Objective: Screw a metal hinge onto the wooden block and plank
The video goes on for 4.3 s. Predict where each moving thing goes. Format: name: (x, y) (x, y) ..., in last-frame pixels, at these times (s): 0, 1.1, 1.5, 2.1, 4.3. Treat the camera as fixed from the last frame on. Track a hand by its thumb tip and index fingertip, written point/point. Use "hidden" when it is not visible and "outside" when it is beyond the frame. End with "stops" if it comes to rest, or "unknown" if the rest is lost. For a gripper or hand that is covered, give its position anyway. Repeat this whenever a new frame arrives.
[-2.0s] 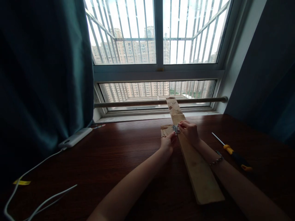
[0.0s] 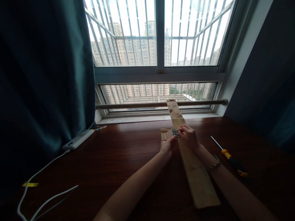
yellow and black screwdriver: (230, 158) (230, 158) (230, 158) (228, 150) hidden
right hand: (180, 130)/(178, 132) (178, 130)/(177, 132) (177, 130)/(175, 131) (215, 142)/(213, 140) unknown

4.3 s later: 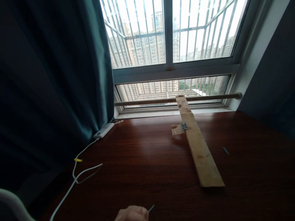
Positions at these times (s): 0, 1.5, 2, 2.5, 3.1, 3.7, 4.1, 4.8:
yellow and black screwdriver: hidden (133, 179) (169, 136) (169, 136) (168, 134) (161, 111) (165, 107) (166, 110)

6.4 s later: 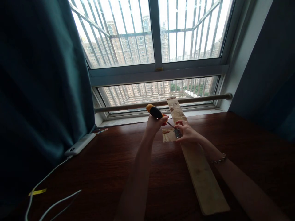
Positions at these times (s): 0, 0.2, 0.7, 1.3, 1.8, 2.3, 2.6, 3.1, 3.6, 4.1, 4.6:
left hand: (169, 117)/(167, 117) (170, 117)/(167, 118) (173, 118)/(169, 118) (173, 121)/(167, 116) (175, 119)/(167, 115) (172, 119)/(168, 113) (174, 117)/(168, 115) (172, 120)/(169, 112) (172, 119)/(166, 112) (174, 122)/(168, 117) (171, 121)/(165, 112)

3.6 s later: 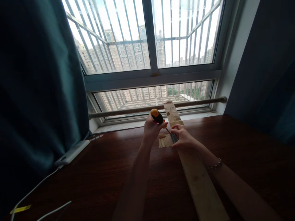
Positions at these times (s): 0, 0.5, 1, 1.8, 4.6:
yellow and black screwdriver: (161, 122) (161, 124) (159, 124) (161, 123) (176, 115)
left hand: (167, 124)/(161, 117) (169, 127)/(164, 122) (166, 126)/(160, 117) (168, 125)/(162, 115) (186, 115)/(179, 112)
right hand: (173, 148)/(170, 134) (173, 148)/(170, 134) (173, 147)/(170, 133) (173, 147)/(171, 133) (183, 134)/(182, 134)

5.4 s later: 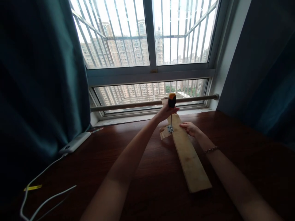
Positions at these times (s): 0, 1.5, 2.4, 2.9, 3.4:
left hand: (179, 109)/(174, 106) (179, 110)/(178, 109) (175, 109)/(177, 108) (170, 108)/(175, 108) (176, 113)/(174, 108)

